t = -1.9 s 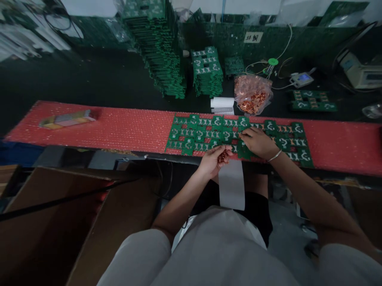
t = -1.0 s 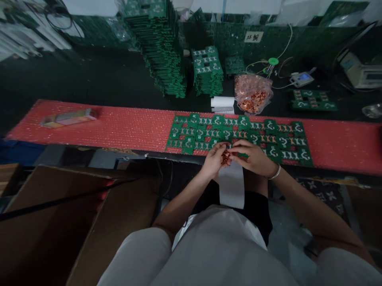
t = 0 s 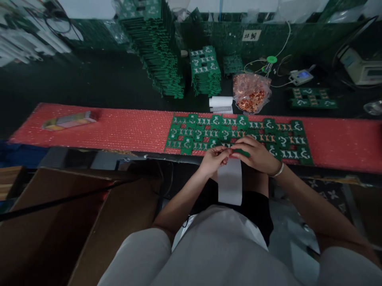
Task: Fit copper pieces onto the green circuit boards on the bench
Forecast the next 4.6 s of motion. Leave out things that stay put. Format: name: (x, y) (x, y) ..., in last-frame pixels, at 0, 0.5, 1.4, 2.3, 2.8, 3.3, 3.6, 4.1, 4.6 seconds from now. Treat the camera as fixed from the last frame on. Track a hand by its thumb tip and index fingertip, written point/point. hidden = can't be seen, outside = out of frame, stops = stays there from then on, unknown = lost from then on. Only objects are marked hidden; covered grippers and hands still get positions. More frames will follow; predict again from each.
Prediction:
handful of copper pieces: (224, 160) (221, 157) (222, 154) (223, 157) (220, 158) (220, 158) (221, 160) (217, 159) (212, 162)
small copper piece: (231, 149) (233, 138) hidden hidden hidden hidden hidden hidden hidden
left hand: (233, 151)/(231, 153) (225, 146)/(227, 146) (227, 144)/(227, 144) (232, 147)/(229, 151) (224, 145)/(225, 148) (226, 147)/(229, 147) (227, 148)/(228, 152) (223, 149)/(222, 152) (219, 151)/(220, 151)
right hand: (234, 153)/(230, 150) (235, 138)/(233, 136) (232, 140)/(234, 140) (232, 150)/(231, 146) (234, 136)/(231, 133) (235, 138)/(231, 138) (229, 151)/(224, 146) (226, 155)/(221, 147) (220, 153)/(215, 150)

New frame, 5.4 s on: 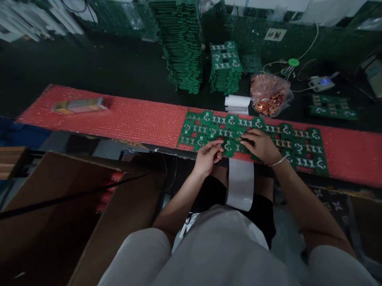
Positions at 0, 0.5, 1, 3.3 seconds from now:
handful of copper pieces: (216, 156) (223, 155) (224, 156) hidden
left hand: (223, 145)/(223, 142) (240, 152)/(238, 154) (231, 144)/(230, 150) unknown
right hand: (242, 141)/(240, 139) (239, 150)/(239, 152) (234, 145)/(232, 141) (231, 155)/(235, 154)

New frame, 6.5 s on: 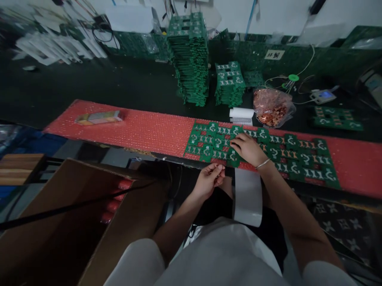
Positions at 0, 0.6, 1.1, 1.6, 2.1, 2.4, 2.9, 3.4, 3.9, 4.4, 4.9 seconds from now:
handful of copper pieces: (217, 179) (217, 173) (219, 175) (218, 175) (215, 173) (215, 173) (211, 167) (214, 170) (207, 170) (198, 169) (197, 168)
left hand: (224, 166)/(223, 170) (222, 161)/(224, 160) (222, 162)/(224, 165) (225, 163)/(223, 169) (218, 159)/(222, 163) (218, 159)/(222, 162) (210, 153)/(218, 157) (215, 155)/(220, 165) (211, 156)/(212, 164) (200, 156)/(206, 157) (196, 154)/(204, 155)
right hand: (231, 144)/(230, 145) (225, 166)/(222, 161) (226, 164)/(227, 168) (225, 165)/(223, 162) (226, 144)/(224, 143) (226, 144)/(224, 143) (222, 160)/(217, 157) (221, 160)/(219, 162) (214, 159)/(213, 157) (211, 142)/(210, 142) (210, 145)/(210, 148)

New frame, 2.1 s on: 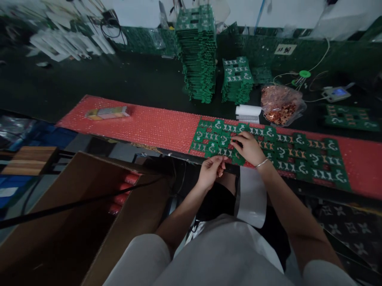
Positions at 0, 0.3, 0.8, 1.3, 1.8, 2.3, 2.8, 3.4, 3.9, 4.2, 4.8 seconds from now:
handful of copper pieces: (220, 170) (220, 170) (216, 164) (219, 166) (212, 167) (204, 165) (203, 164) (204, 161) (203, 159) (200, 158) (196, 162)
small copper piece: hidden hidden hidden hidden hidden hidden hidden hidden (214, 150) (211, 150) (211, 138)
left hand: (224, 156)/(228, 160) (224, 156)/(228, 159) (216, 149)/(224, 154) (221, 152)/(226, 162) (217, 152)/(217, 161) (205, 153)/(211, 154) (202, 150)/(210, 151) (197, 147)/(210, 146) (217, 153)/(216, 155) (212, 152)/(212, 156) (198, 150)/(200, 152)
right hand: (232, 141)/(230, 140) (232, 141)/(230, 140) (227, 157)/(222, 154) (227, 157)/(225, 159) (219, 156)/(218, 154) (217, 139)/(216, 139) (216, 142)/(215, 145) (212, 155)/(211, 156) (215, 149)/(214, 150) (214, 154)/(212, 150) (211, 138)/(211, 138)

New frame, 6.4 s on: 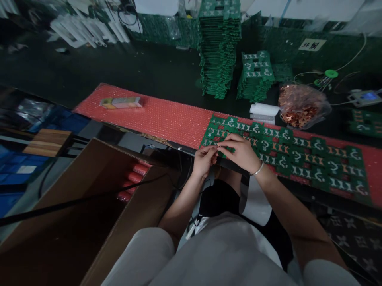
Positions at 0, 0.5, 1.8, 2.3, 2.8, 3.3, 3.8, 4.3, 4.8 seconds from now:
left hand: (219, 146)/(219, 151) (212, 145)/(218, 145) (212, 151)/(217, 157) (225, 155)/(228, 158) (228, 157)/(230, 162) (223, 149)/(229, 155) (221, 147)/(226, 153) (221, 147)/(227, 152) (212, 139)/(221, 141)
right hand: (219, 147)/(217, 146) (220, 135)/(219, 135) (214, 165)/(213, 161) unknown

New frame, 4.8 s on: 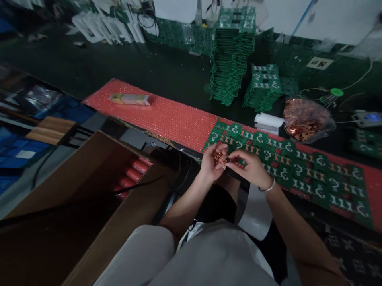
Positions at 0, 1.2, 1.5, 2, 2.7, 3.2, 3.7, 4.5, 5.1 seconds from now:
handful of copper pieces: (220, 157) (230, 165) (229, 164) (227, 164) (222, 158) (226, 159) (234, 164) (238, 167) (234, 166)
small copper piece: (226, 164) (237, 157) (247, 139) (247, 135) hidden hidden hidden hidden hidden
left hand: (216, 143)/(226, 146) (238, 153)/(234, 160) (233, 151)/(236, 157) (232, 152)/(235, 156) (225, 146)/(231, 151) (225, 147)/(234, 149) (237, 151)/(241, 157) (242, 152)/(244, 162) (248, 160)/(244, 165)
right hand: (228, 163)/(229, 160) (237, 160)/(236, 156) (248, 141)/(247, 140) (248, 136)/(246, 135) (245, 146)/(241, 145) (233, 165)/(234, 166) (244, 160)/(243, 162) (246, 162)/(243, 160) (250, 163)/(246, 157)

